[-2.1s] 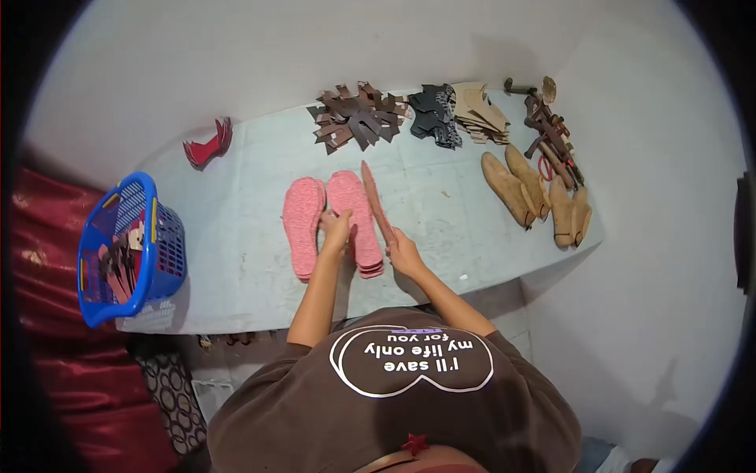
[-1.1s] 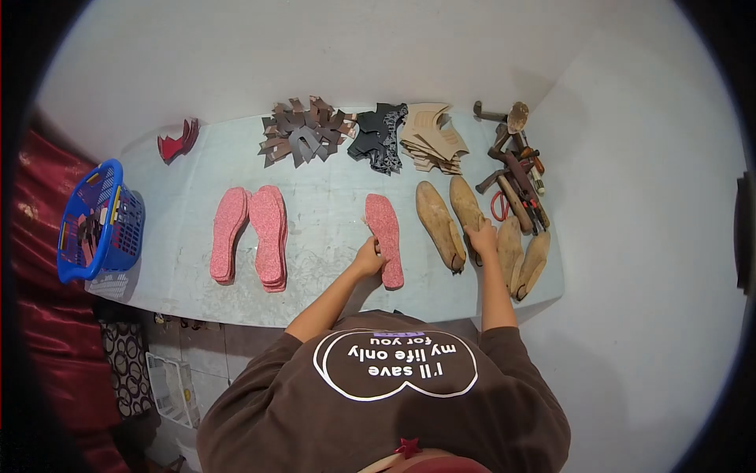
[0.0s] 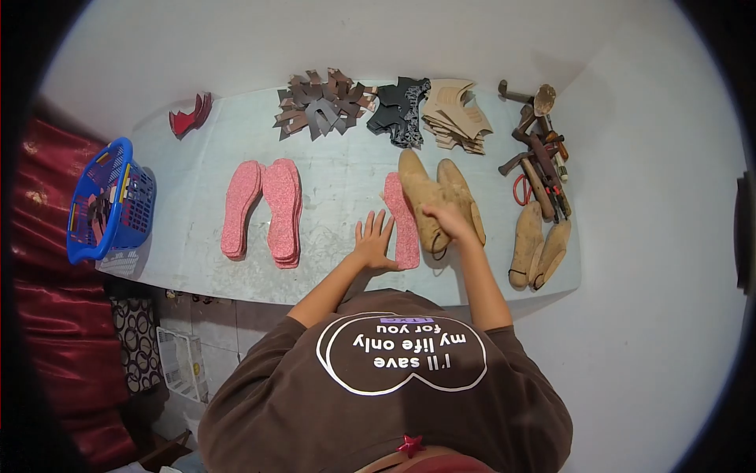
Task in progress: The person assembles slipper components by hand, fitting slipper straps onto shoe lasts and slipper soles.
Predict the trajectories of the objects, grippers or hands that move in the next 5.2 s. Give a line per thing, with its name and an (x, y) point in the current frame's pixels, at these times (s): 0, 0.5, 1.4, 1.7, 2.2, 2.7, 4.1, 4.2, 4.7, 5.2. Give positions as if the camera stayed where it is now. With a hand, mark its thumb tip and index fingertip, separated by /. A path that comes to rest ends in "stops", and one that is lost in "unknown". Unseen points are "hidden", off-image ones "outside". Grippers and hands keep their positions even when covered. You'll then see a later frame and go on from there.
pink slipper sole: (402, 220) hidden hidden hidden (386, 196) hidden (394, 134) (388, 137) (354, 149) (348, 148)
wooden shoe last: (423, 201) (404, 214) (405, 213) (404, 210) (405, 209) (398, 167) (390, 176) (394, 175) (391, 186) (385, 185)
left hand: (400, 268)/(390, 215) (397, 272)/(390, 219) (397, 221)/(388, 219) (422, 222)/(410, 228) (421, 211)/(418, 220) (417, 183)/(408, 173) (407, 207)/(400, 185) (410, 208)/(402, 186) (351, 157)/(390, 153) (350, 159)/(389, 152)
right hand: (424, 205)/(424, 202) (395, 230)/(423, 218) (394, 226)/(423, 212) (395, 250)/(424, 234) (400, 244)/(418, 228) (419, 235)/(425, 226) (426, 230)/(436, 194) (407, 235)/(423, 192) (401, 233)/(404, 201) (396, 237)/(410, 196)

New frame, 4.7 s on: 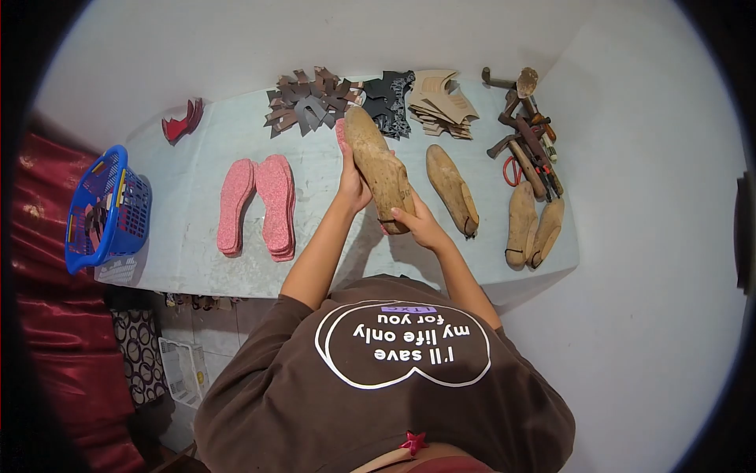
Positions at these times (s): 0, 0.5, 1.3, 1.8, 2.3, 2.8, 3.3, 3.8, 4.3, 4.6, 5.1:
pink slipper sole: (341, 134) (336, 134) hidden hidden hidden (373, 178) (369, 177) (365, 175) (361, 174) hidden hidden
wooden shoe last: (380, 169) (375, 170) (404, 200) (405, 206) (408, 210) (403, 200) (411, 212) stops
dark brown H-shaped slipper strap: (310, 111) (310, 111) (310, 111) (310, 111) (310, 111) (310, 111) (306, 108) (311, 105) (309, 116) (328, 147) (376, 180)
left hand: (340, 143)/(377, 138) (339, 145)/(376, 137) (393, 166)/(381, 161) (394, 179)/(383, 173) (399, 183)/(381, 173) (307, 167)/(292, 150) (284, 176)/(270, 156) (286, 177)/(270, 156) (286, 179)/(269, 157) (286, 179)/(269, 156) (365, 192)/(360, 168)
right hand: (392, 209)/(394, 181) (387, 216)/(399, 176) (411, 246)/(426, 207) (408, 248)/(423, 216) (410, 245)/(424, 215) (382, 198)/(398, 175) (293, 134)/(304, 118) (300, 119)/(315, 115) (310, 128)/(312, 123) (339, 150)/(336, 154) (396, 185)/(404, 188)

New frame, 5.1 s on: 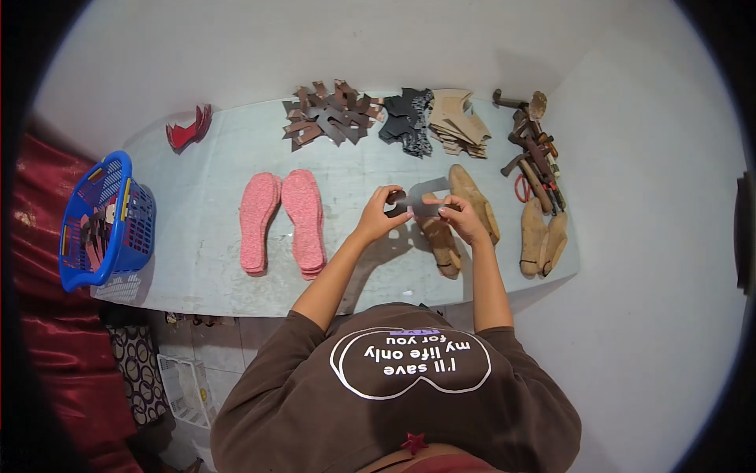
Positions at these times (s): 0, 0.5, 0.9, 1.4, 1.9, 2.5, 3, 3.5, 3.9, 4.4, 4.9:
wooden shoe last: (441, 239) (441, 239) (441, 239) (441, 239) (441, 239) (441, 239) (441, 239) (446, 232) (451, 236) (453, 238) (456, 238)
dark brown H-shaped slipper strap: (418, 201) (438, 215) (440, 210) (437, 207) (423, 201) (422, 201) (420, 207) (432, 206) (436, 211) (439, 215) (443, 220)
left hand: (410, 213)/(402, 189) (423, 217)/(414, 201) (435, 219)/(431, 207) (430, 214)/(423, 199) (429, 214)/(423, 201) (428, 205)/(419, 191) (422, 196)/(409, 191) (435, 191)/(425, 183) (439, 194)/(430, 186) (444, 197)/(435, 187) (448, 198)/(437, 191)
right hand: (442, 207)/(448, 210) (469, 210)/(475, 207) (479, 215)/(487, 194) (476, 195)/(485, 175) (435, 201)/(433, 189) (429, 195)/(428, 183) (431, 196)/(441, 181) (448, 196)/(455, 181) (453, 204)/(459, 187) (449, 207)/(454, 189) (455, 209)/(451, 193)

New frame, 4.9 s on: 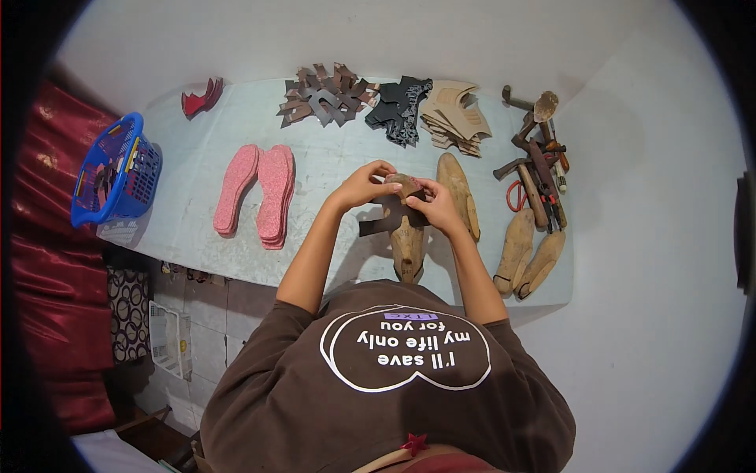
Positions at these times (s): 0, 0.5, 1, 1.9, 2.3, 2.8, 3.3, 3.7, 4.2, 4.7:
pink slipper sole: (417, 184) (399, 180) (398, 183) (384, 187) (396, 188) (395, 189) (403, 192) (412, 198) (423, 212) (452, 220)
wooden shoe last: (406, 233) (411, 234) (409, 235) (404, 236) (399, 237) (398, 239) (403, 240) (407, 244) (411, 258) (426, 261)
dark brown H-shaped slipper strap: (397, 210) (403, 212) (406, 215) (400, 220) (398, 219) (396, 220) (400, 226) (403, 231) (411, 245) (426, 247)
left hand: (398, 187)/(392, 178) (378, 192)/(375, 196) (393, 195)/(393, 196) (396, 217)/(397, 193) (388, 220)/(395, 204) (387, 222)/(393, 205) (394, 226)/(399, 208) (397, 231)/(406, 201) (408, 244)/(428, 211) (391, 235)/(393, 231)
right hand: (406, 200)/(409, 183) (418, 201)/(421, 183) (416, 203)/(418, 183) (406, 209)/(411, 180) (413, 203)/(426, 180) (417, 212)/(409, 212) (415, 212)/(410, 201) (410, 232)/(407, 208) (419, 251)/(417, 221) (437, 259)/(445, 232)

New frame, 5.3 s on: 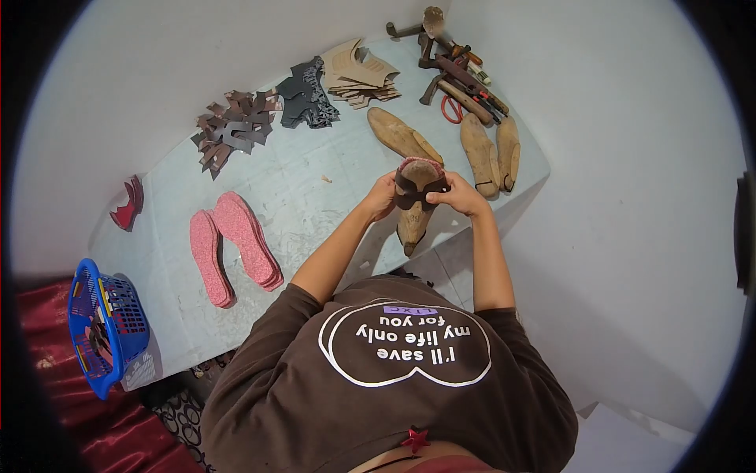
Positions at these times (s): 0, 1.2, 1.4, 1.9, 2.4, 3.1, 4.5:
pink slipper sole: (418, 161) (385, 170) (377, 170) (355, 173) (334, 226) hidden (350, 205)
wooden shoe last: (415, 210) (398, 215) (393, 216) (379, 216) (355, 213) (306, 203) (428, 110)
dark brown H-shaped slipper strap: (417, 194) (392, 198) (386, 198) (367, 196) (328, 199) (275, 203) (325, 203)
left hand: (411, 182)/(416, 171) (393, 217)/(394, 185) (388, 218)/(391, 185) (373, 214)/(372, 189) (322, 209)/(332, 198) (274, 209)/(280, 198) (326, 208)/(328, 201)
right hand: (425, 201)/(418, 172) (400, 204)/(388, 183) (395, 204)/(382, 184) (376, 202)/(386, 145) (394, 199)/(384, 208) (380, 182)/(384, 183) (441, 139)/(449, 113)

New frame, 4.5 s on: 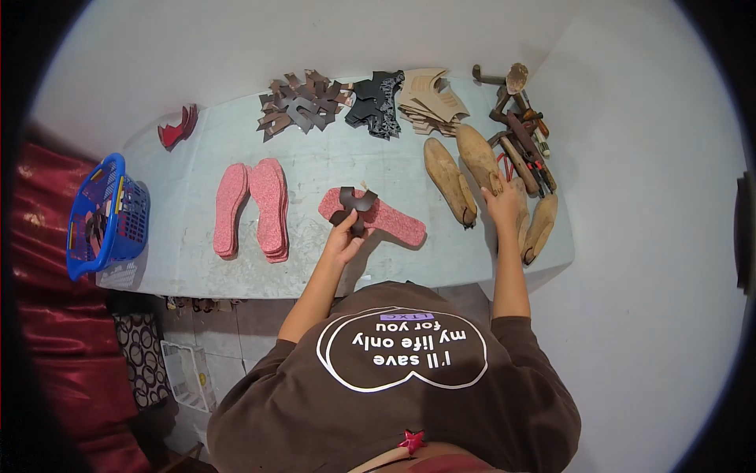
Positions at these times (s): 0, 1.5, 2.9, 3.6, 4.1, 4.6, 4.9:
pink slipper sole: (376, 218) (263, 345) (133, 338) (77, 291) (65, 245) (88, 230) (101, 233)
wooden shoe last: (480, 158) (414, 253) hidden hidden hidden hidden hidden
dark brown H-shaped slipper strap: (354, 206) (251, 339) (124, 330) (71, 280) (57, 232) (82, 212) (96, 216)
left hand: (353, 210)/(358, 205) (260, 350)/(254, 333) (127, 338)/(124, 334) (71, 289)/(70, 283) (57, 238)/(57, 230) (82, 218)/(83, 213) (96, 226)/(97, 218)
right hand: (482, 191)/(499, 169) (259, 335)/(256, 325) (126, 328)/(127, 322) (73, 281)/(74, 276) (58, 235)/(59, 226) (82, 217)/(87, 212) (96, 222)/(101, 218)

